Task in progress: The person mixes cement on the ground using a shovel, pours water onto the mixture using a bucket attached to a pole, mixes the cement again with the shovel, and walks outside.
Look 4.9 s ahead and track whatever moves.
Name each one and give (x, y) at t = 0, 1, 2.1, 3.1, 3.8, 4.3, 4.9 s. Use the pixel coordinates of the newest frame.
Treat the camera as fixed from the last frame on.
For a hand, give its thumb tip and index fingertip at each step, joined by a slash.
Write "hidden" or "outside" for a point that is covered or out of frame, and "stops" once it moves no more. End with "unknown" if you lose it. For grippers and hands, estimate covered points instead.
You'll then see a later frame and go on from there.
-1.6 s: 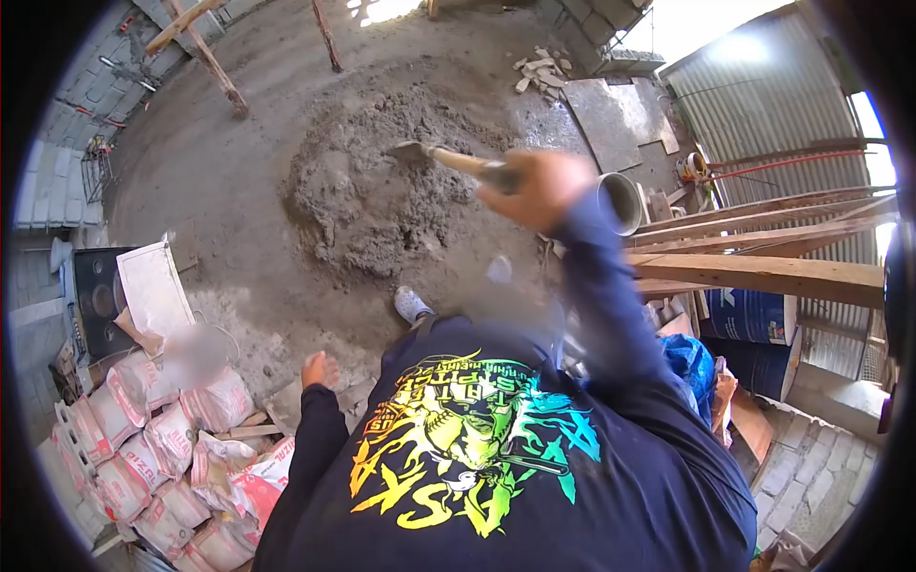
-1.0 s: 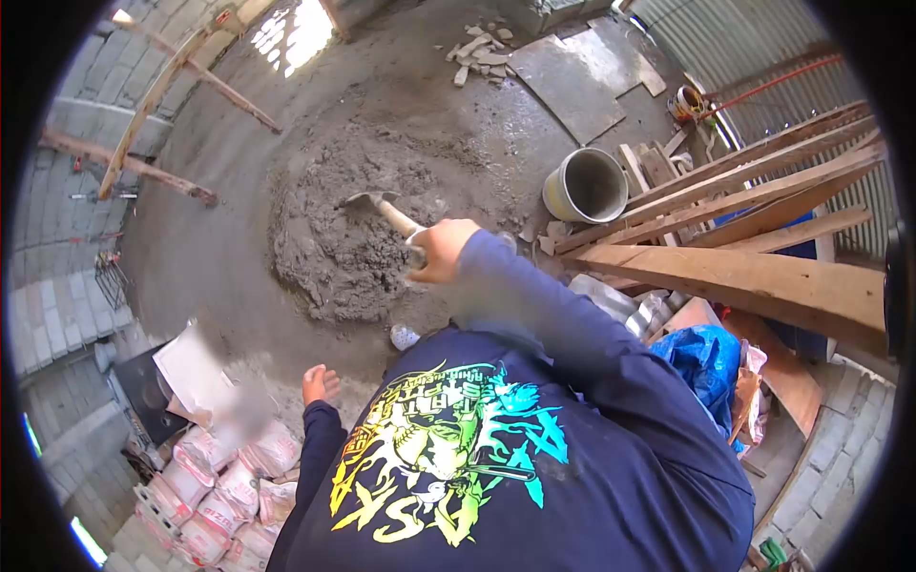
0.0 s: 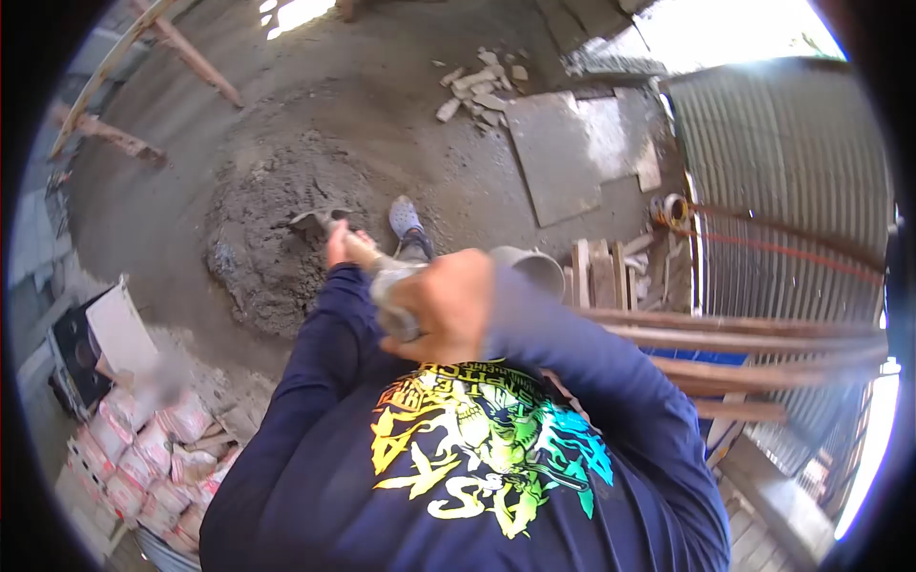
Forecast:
shovel with wooden shaft and grey D-grip: (358, 253) (528, 43) (504, 77) (529, 182) (427, 145) (524, 156) (468, 188)
left hand: (342, 220)/(352, 227) (535, 59)/(522, 72) (412, 193)/(409, 206) (504, 167)/(509, 172) (366, 156)/(368, 163) (488, 148)/(492, 154) (427, 182)/(427, 188)
right hand: (408, 346)/(415, 318) (732, 141)/(734, 133) (628, 84)/(631, 72) (664, 172)/(663, 183) (555, 124)/(561, 130) (660, 137)/(665, 149) (585, 157)/(589, 166)

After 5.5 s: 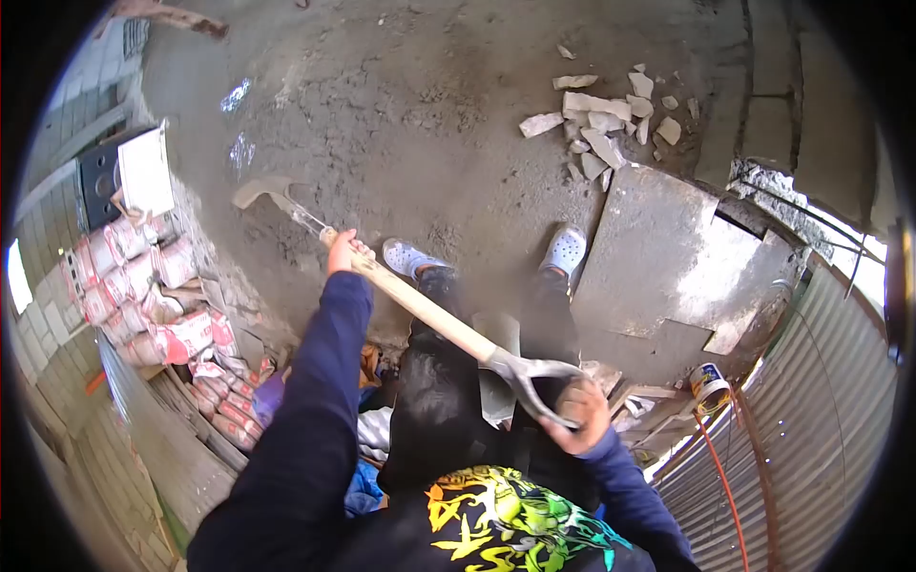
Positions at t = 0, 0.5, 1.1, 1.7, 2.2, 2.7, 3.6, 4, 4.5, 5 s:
shovel with wooden shaft and grey D-grip: (404, 293) (626, 267) (400, 83) (387, 246) (634, 287) (403, 150) (604, 217) (426, 81) (314, 157) (494, 256)
left hand: (354, 223)/(352, 237) (608, 203)/(602, 211) (364, 64)/(362, 73) (341, 185)/(351, 200) (610, 224)/(607, 233) (365, 121)/(361, 131) (586, 144)/(582, 152) (401, 61)/(399, 70) (294, 138)/(294, 154) (440, 180)/(436, 195)
right hand: (555, 418)/(572, 417) (750, 439)/(731, 451) (629, 92)/(625, 111) (576, 418)/(598, 404) (768, 462)/(748, 479) (641, 210)/(634, 230) (715, 420)/(692, 432) (663, 103)/(655, 121) (574, 189)/(589, 198) (727, 405)/(721, 405)

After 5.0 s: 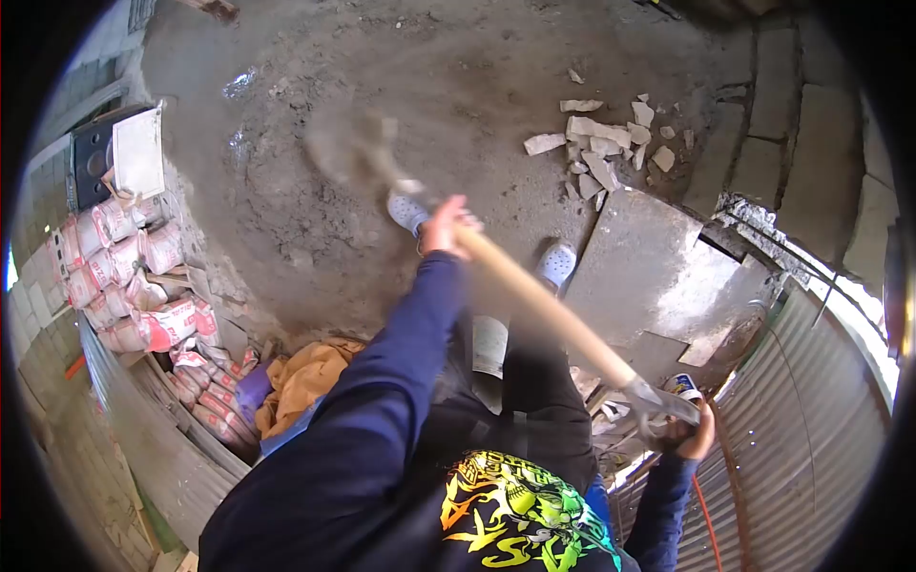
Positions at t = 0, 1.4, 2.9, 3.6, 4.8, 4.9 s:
shovel with wooden shaft and grey D-grip: (508, 275) (86, 341) (120, 499) (191, 501) (212, 445) (179, 458)
left hand: (461, 199)/(456, 212) (198, 349)/(213, 337) (482, 470)/(490, 460) outside (358, 537)/(347, 526) (412, 500)/(410, 489)
right hand: (701, 412)/(696, 411) (68, 329)/(59, 323) (88, 505)/(76, 486) (204, 537)/(179, 504) (176, 451)/(159, 412) (121, 466)/(102, 430)

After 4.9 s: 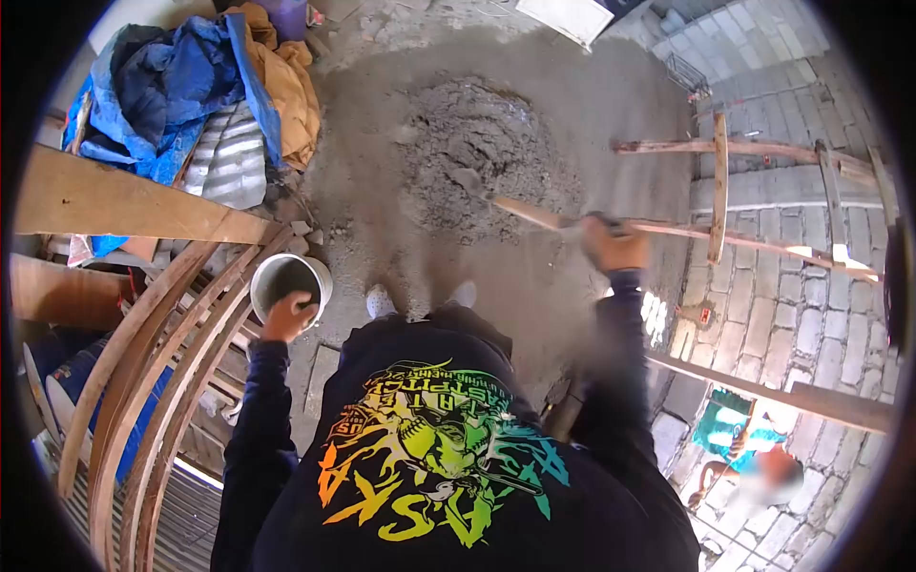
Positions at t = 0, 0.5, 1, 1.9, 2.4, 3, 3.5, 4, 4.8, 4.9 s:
shovel with wooden shaft and grey D-grip: (527, 212) (543, 189) (613, 154) (553, 140) hidden hidden hidden hidden (556, 141) (556, 141)
small white bucket attached to an orange pole: hidden hidden (267, 479) (267, 479) (267, 479) (267, 479) (267, 479) (267, 479) outside outside
left hand: (311, 309)/(305, 298) (312, 330)/(311, 332) (421, 357)/(414, 355) (441, 429)/(442, 426) (355, 494)/(365, 491) (421, 493)/(421, 488) (394, 508)/(395, 504) (401, 504)/(405, 498) (340, 541)/(345, 533) (345, 535)/(350, 525)
right hand: (590, 224)/(603, 224) (606, 186)/(614, 179) (722, 137)/(724, 130) (556, 101)/(583, 66) (380, 281)/(384, 268) (246, 478)/(250, 468) unknown

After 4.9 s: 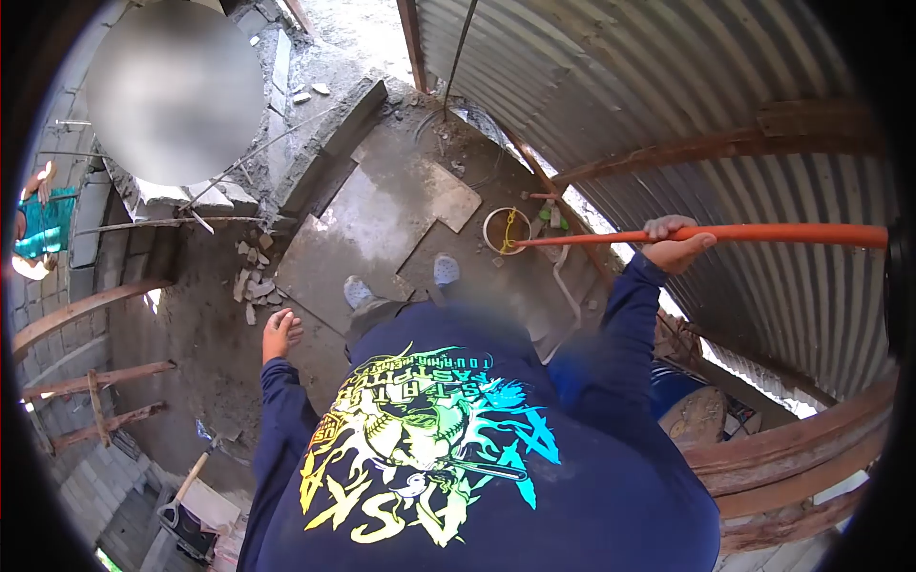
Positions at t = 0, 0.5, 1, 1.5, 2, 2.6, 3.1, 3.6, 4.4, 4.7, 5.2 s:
small white bucket attached to an orange pole: (505, 230) (429, 264) (281, 415) (210, 485) (187, 520) (190, 530) (199, 540) (202, 550) (199, 549) (196, 549) (211, 548)
left hand: (290, 314)/(291, 310) (321, 371)/(321, 367) (334, 405)/(338, 403) (322, 460)/(326, 457) (298, 477)/(302, 472) (223, 463)/(231, 452) (230, 472)/(234, 465) (237, 495)/(240, 490) (232, 500)/(237, 496) (236, 503)/(237, 499) (271, 510)/(275, 507)
right hand: (717, 246)/(674, 229) (708, 245)/(627, 220) unknown

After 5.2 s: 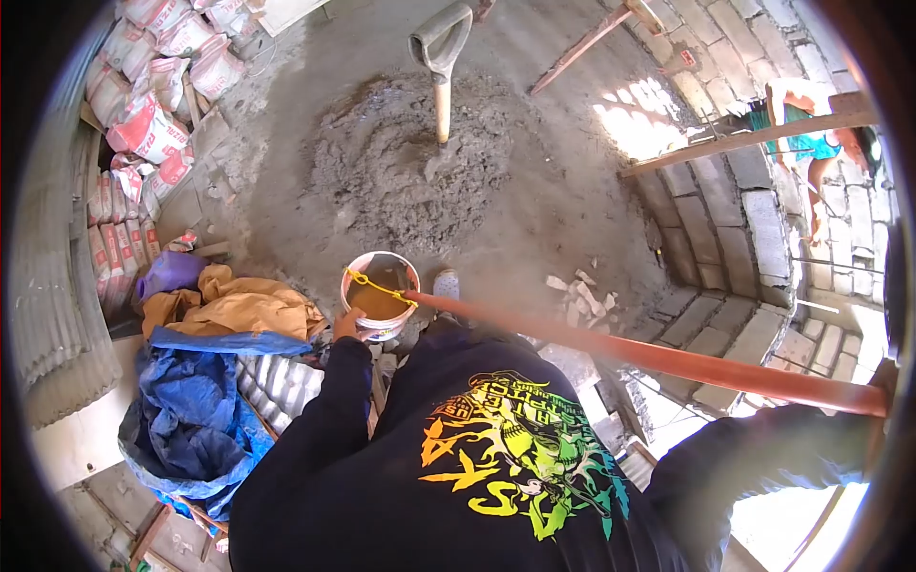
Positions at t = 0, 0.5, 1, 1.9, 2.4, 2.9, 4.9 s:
small white bucket attached to an orange pole: (381, 292) (346, 252) (373, 274) (473, 289) (695, 478) (693, 527) (561, 534)
left hand: (362, 313)/(356, 308) (338, 263)/(341, 261) (342, 293)/(341, 287) (401, 283)/(397, 278) (474, 289)/(463, 278) (531, 343)/(525, 336) (585, 487)/(583, 479)

